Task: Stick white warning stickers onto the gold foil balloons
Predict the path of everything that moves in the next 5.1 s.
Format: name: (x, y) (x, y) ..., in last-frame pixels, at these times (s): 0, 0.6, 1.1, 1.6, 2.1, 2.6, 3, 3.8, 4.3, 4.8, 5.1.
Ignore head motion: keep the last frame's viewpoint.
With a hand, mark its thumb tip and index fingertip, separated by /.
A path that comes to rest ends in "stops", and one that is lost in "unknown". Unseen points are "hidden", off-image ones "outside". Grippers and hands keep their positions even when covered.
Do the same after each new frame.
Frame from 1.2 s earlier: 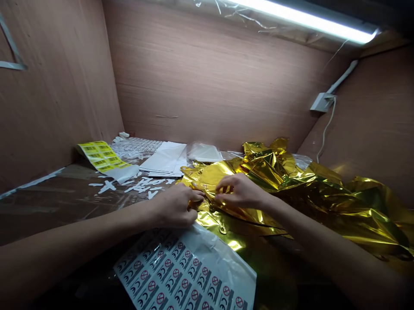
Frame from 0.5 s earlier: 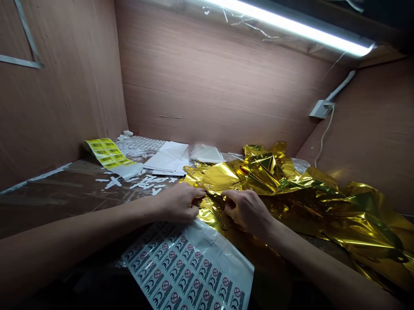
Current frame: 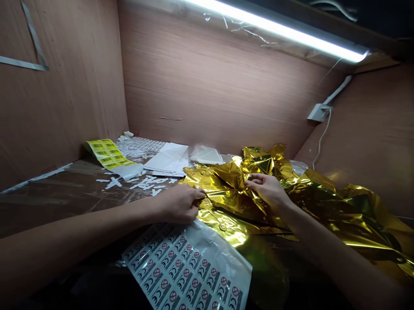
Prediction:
white warning sticker sheet: (190, 268) (192, 268) (191, 265) (202, 241) (208, 231) (210, 229) (206, 223) (210, 227) (211, 228) stops
gold foil balloon: (249, 191) (263, 198) (294, 193) (291, 195) stops
right hand: (241, 182)/(245, 179) (225, 212)/(217, 195) (266, 191)/(264, 189) (200, 201)/(198, 199) (209, 194)/(205, 186) (212, 193)/(205, 181) (211, 190)/(206, 181) (209, 191)/(208, 187) stops

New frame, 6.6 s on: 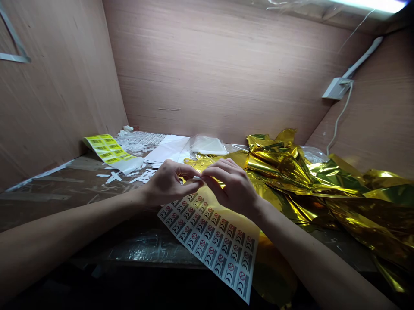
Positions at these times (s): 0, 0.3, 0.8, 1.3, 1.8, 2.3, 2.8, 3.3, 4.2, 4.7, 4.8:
white warning sticker sheet: (212, 236) (210, 233) (211, 233) (211, 238) (211, 238) (209, 248) (197, 241) (184, 252) (197, 246) stops
small white warning sticker: hidden hidden hidden hidden (200, 181) (204, 194) (215, 172) (214, 170) (207, 172) stops
left hand: (202, 184)/(202, 184) (199, 187)/(205, 165) (200, 173)/(202, 182) (203, 174)/(200, 184) (201, 177)/(194, 184) (205, 189)/(198, 197) (192, 195)/(187, 195) (187, 205)/(196, 189) (194, 203)/(200, 188) (194, 201)/(198, 184) (194, 201)/(198, 184)
right hand: (206, 178)/(201, 181) (210, 171)/(207, 173) (212, 169)/(208, 172) (208, 174)/(205, 178) (206, 179)/(204, 182) (206, 187)/(207, 191) (212, 175)/(215, 181) (214, 173)/(215, 176) (208, 173)/(207, 178) stops

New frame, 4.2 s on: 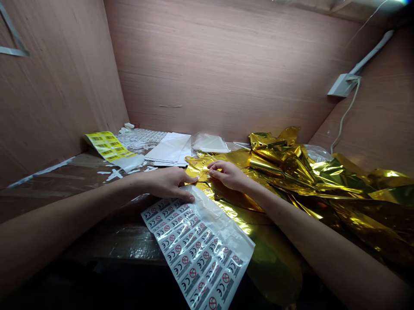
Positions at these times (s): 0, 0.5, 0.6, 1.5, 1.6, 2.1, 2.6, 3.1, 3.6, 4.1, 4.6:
white warning sticker sheet: (198, 245) (199, 246) (198, 246) (200, 246) (198, 246) (200, 242) (200, 240) (200, 239) (207, 222) (207, 225) (213, 214)
gold foil balloon: (241, 198) (241, 198) (241, 198) (241, 198) (241, 198) (244, 202) (243, 189) (244, 189) (239, 175) (270, 161) (288, 174)
left hand: (195, 201)/(201, 186) (196, 200)/(199, 183) (195, 199)/(199, 182) (196, 200)/(199, 183) (196, 200)/(199, 184) (195, 202)/(199, 186) (193, 199)/(198, 182) (191, 197)/(206, 179) (191, 189)/(199, 187) (190, 187)/(200, 186) (200, 173)/(204, 175)
right hand: (209, 171)/(209, 176) (210, 172)/(209, 176) (210, 172)/(209, 176) (209, 175)/(209, 178) (209, 176)/(209, 177) (210, 181)/(214, 181) (230, 203)/(231, 211) (231, 192)/(229, 189) (237, 186)/(239, 192) (284, 173)/(279, 174) (218, 160)/(211, 159)

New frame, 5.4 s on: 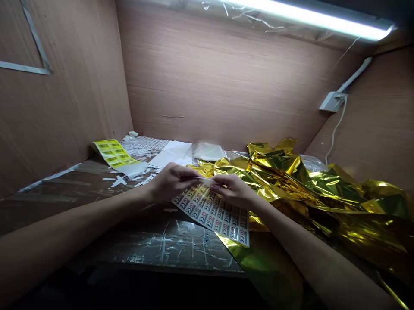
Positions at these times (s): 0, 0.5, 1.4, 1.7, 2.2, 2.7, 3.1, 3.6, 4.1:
white warning sticker sheet: (217, 211) (221, 214) (223, 222) (222, 225) (222, 228) (223, 230) stops
left hand: (201, 182)/(203, 184) (207, 184)/(207, 184) (206, 189)/(198, 197) (206, 187)/(202, 194) (206, 188)/(206, 192) (206, 188)/(203, 194) (207, 188)/(201, 195) (205, 187)/(190, 194) (205, 193)/(194, 195)
right hand: (210, 189)/(212, 193) (212, 188)/(218, 195) (207, 188)/(204, 188) (209, 188)/(207, 188) (206, 190)/(208, 189) (206, 190)/(207, 190) (206, 191)/(207, 190) (207, 190)/(203, 189) (206, 189)/(202, 188)

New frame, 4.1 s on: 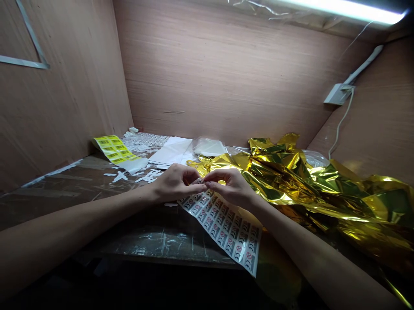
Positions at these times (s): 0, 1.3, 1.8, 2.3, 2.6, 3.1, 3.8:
white warning sticker sheet: (225, 224) (222, 220) (220, 217) (215, 224) (210, 225) (168, 263) (185, 250)
small white warning sticker: hidden (207, 179) (208, 176) (208, 176) (211, 175) (219, 173) (221, 169)
left hand: (205, 187)/(193, 190) (206, 182)/(196, 189) (207, 184)/(204, 178) (206, 180)/(200, 169) (205, 179)/(195, 169) (197, 216)/(201, 206) (199, 199)/(201, 194)
right hand: (206, 184)/(202, 183) (208, 177)/(208, 180) (209, 174)/(208, 176) (208, 175)/(207, 177) (213, 167)/(214, 171) (219, 171)/(221, 175) (220, 172)/(224, 174)

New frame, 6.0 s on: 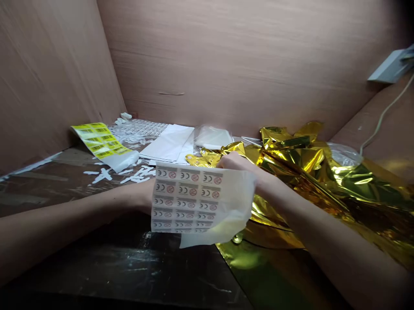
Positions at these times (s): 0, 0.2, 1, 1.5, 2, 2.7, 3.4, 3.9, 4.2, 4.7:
white warning sticker sheet: hidden hidden (118, 291) hidden hidden (100, 291) (113, 296) (129, 305) (146, 286) (170, 304)
gold foil balloon: (265, 207) (265, 207) (264, 210) (261, 209) (261, 204) (259, 204) (252, 203) (249, 195) (255, 181) (257, 178)
right hand: (221, 182)/(226, 186) (216, 178)/(224, 182) (238, 211)/(240, 215) (242, 209)/(236, 206) (242, 196)/(242, 199) (239, 209)/(239, 213) (233, 216)/(257, 217) (248, 214)/(246, 223) (262, 196)/(263, 201) (258, 200)/(262, 206)

